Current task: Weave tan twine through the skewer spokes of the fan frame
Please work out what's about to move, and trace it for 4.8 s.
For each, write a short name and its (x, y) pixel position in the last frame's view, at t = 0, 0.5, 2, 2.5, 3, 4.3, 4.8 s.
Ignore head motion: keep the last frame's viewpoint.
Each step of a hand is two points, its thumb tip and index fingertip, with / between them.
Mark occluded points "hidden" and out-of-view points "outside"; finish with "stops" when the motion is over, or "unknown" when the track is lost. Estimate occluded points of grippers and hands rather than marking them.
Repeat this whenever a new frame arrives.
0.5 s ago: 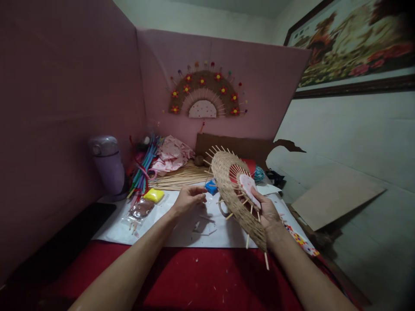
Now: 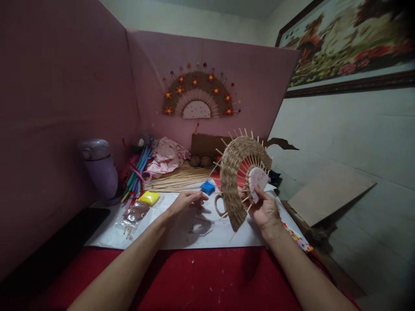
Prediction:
twine-woven skewer fan with pink center: (239, 183) (246, 171) (224, 175) (208, 205) (201, 198) (197, 193) (193, 193)
left hand: (204, 194)/(208, 198) (213, 210)/(214, 210) (199, 182)/(203, 179) (185, 178)/(193, 179) (179, 176)/(184, 176) (176, 175)/(178, 173) (174, 174)/(178, 172)

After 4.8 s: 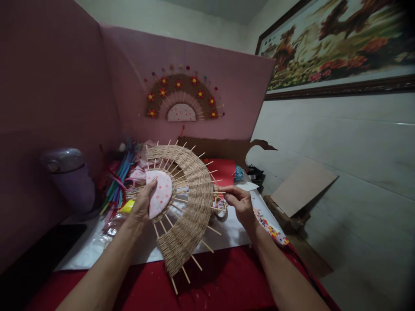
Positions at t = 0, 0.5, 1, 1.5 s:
twine-woven skewer fan with pink center: (179, 200) (179, 199) (177, 193) (176, 192)
right hand: (225, 194)/(220, 192) (220, 196)/(216, 194) (222, 196)/(215, 196) (217, 201)/(212, 198)

